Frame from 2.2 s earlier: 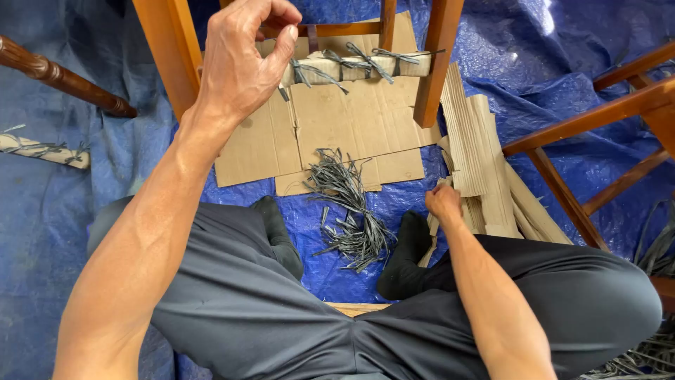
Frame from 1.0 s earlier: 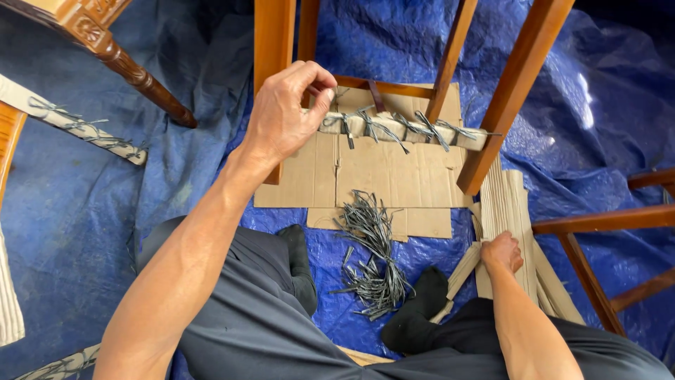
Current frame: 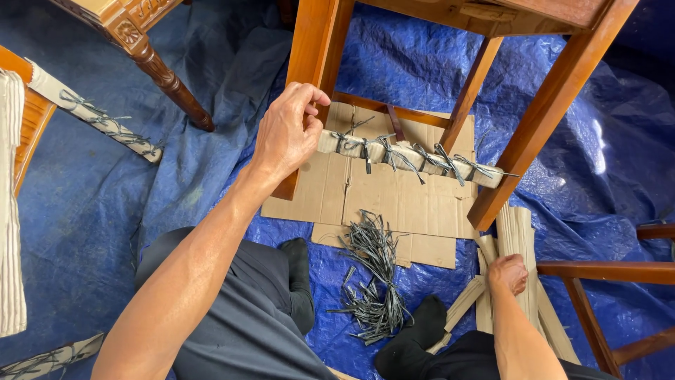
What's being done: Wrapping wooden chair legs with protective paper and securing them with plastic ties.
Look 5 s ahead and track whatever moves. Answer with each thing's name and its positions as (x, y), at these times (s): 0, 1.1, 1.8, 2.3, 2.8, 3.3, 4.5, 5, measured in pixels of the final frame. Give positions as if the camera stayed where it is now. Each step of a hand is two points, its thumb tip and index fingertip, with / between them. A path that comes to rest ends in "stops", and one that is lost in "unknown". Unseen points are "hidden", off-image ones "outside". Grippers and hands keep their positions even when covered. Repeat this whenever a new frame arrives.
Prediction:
long corrugated cardboard strip: (515, 264) (349, 78) (296, 62) (294, 66) (297, 69) (292, 96) (288, 111) (290, 106)
bundle of gray plastic ties: (380, 278) (380, 278) (380, 278) (380, 278) (380, 278) (380, 278) (346, 248) (352, 221)
left hand: (310, 116)/(322, 105) (319, 98)/(319, 74) (273, 105)/(259, 74) (288, 107)/(274, 84) (295, 118)/(274, 82) (295, 120)/(275, 88) (291, 123)/(269, 101) (295, 125)/(263, 89)
right hand: (503, 257)/(509, 258) (363, 157)/(362, 160) (304, 155)/(304, 157) (304, 149)/(308, 151) (298, 151)/(306, 150) (352, 183)/(351, 183) (349, 249)/(349, 248) (354, 224)/(355, 222)

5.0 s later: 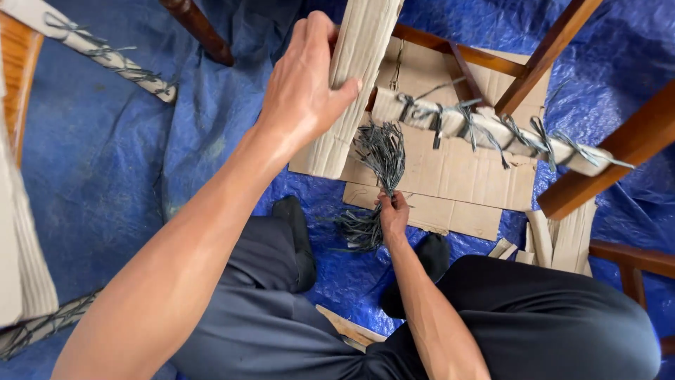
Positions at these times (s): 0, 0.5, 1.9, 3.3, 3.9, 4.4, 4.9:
long corrugated cardboard strip: (359, 58) (356, 42) (354, 47) (353, 49) stops
left hand: (355, 82)/(328, 39) (351, 75)/(329, 29) (349, 71)/(332, 34) stops
right hand: (381, 193)/(382, 190) (379, 184)/(382, 178) (395, 169)/(397, 172) (379, 180)/(379, 182) (379, 189)/(387, 189) (374, 182)/(375, 170) (373, 188)/(374, 178)

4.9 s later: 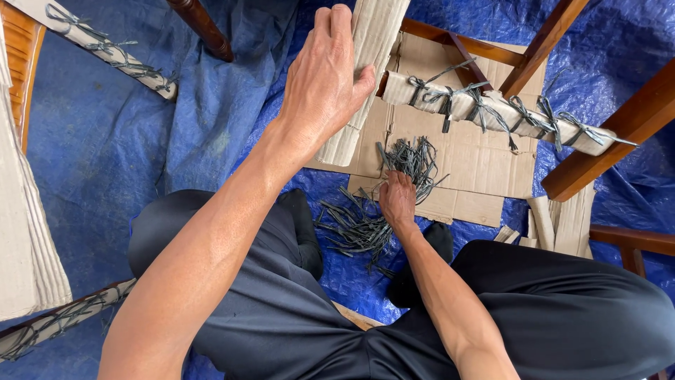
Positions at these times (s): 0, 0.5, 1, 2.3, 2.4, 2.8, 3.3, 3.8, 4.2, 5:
long corrugated cardboard strip: (370, 47) (369, 50) (360, 54) (365, 47) (365, 43) (366, 27) (383, 12) (379, 32) stops
single gray plastic tie: hidden hidden hidden (496, 139) (504, 72) (479, 94) (420, 54) (445, 109) (445, 110) (437, 103)
left hand: (368, 64)/(349, 25) (365, 64)/(344, 9) (357, 64)/(334, 15) (360, 70)/(340, 32) (361, 71)/(339, 30) (358, 74)/outside (372, 82)/outside (381, 67)/outside (375, 67)/outside (344, 24)/(341, 28)
right hand: (386, 184)/(387, 173) (399, 176)/(398, 172) (404, 185)/(405, 183) (492, 133)/(481, 123) (512, 62)/(496, 60) (474, 12)/(487, 10) (402, 46)/(401, 37) (396, 59)/(384, 63) (374, 58)/(384, 67) (364, 54)/(377, 56)

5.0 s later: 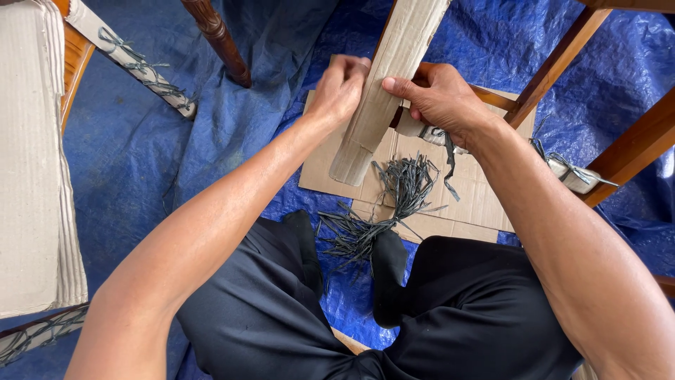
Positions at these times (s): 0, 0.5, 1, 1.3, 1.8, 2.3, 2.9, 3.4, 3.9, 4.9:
single gray plastic tie: (443, 132) (443, 129) (442, 129) (442, 130) (408, 85) (409, 84) (406, 87) (395, 106) (388, 101) (389, 98)
left hand: (365, 59)/(360, 62) (363, 73)/(374, 86) (368, 74)/(373, 86) (364, 75)/(375, 88) (330, 46)/(332, 64) (342, 37)/(341, 54) (358, 69)/(345, 82) (379, 86)/(355, 82) (378, 86)/(357, 78) (397, 100)/(388, 98)
right hand: (383, 86)/(392, 88) (382, 88)/(393, 86) (384, 87)/(392, 84) (383, 87)/(392, 82) (378, 90)/(411, 83) (377, 87)/(419, 74) (384, 86)/(410, 100) (390, 102)/(397, 120) (393, 96)/(380, 87) (389, 93)/(386, 88)

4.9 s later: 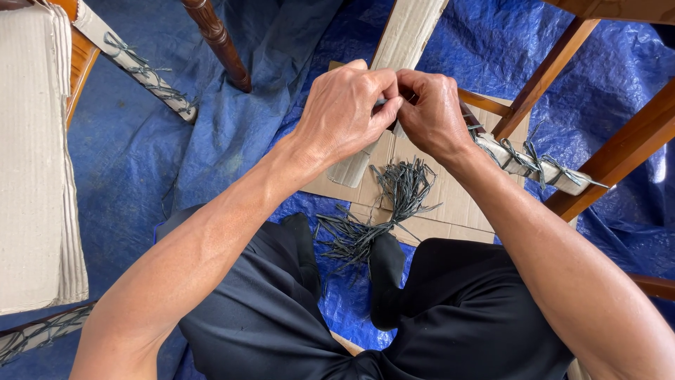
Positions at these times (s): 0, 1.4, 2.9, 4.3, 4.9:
single gray plastic tie: (388, 100) (374, 95) (383, 89) (378, 87) (376, 86)
left hand: (396, 102)/(388, 100) (364, 84)/(353, 92) (375, 79)/(376, 86) (365, 89)/(360, 90) (377, 88)/(370, 88)
right hand: (388, 96)/(385, 90) (383, 95)/(382, 89) (377, 92)/(385, 85) (394, 68)/(401, 70) (379, 79)/(376, 82)

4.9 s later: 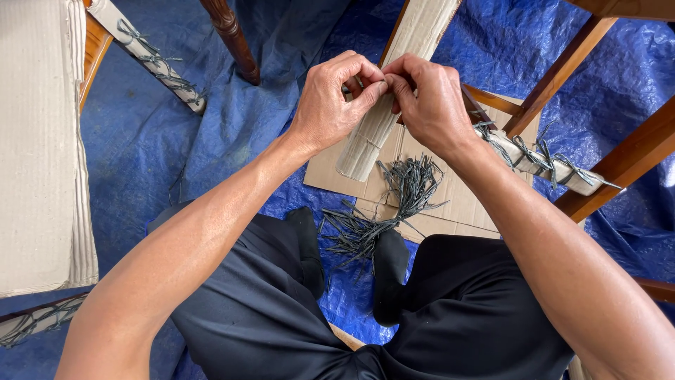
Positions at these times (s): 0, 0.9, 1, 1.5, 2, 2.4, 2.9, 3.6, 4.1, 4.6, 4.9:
left hand: (386, 84)/(379, 84) (384, 86)/(383, 78) (383, 86)/(382, 78) (382, 77)/(376, 75) (385, 71)/(390, 65) (385, 70)/(380, 64) (376, 63)/(371, 61) (377, 51)/(375, 38) (358, 43)/(333, 75) (348, 41)/(343, 46) (356, 43)/(349, 58)
right hand: (389, 75)/(385, 78) (384, 83)/(387, 86) (384, 88)/(390, 87) (394, 82)/(402, 74) (396, 82)/(403, 75) (393, 83)/(404, 78) (397, 96)/(410, 90) (374, 136)/(389, 135) (401, 203)/(402, 204) (388, 206)/(391, 198) (387, 207)/(392, 201)

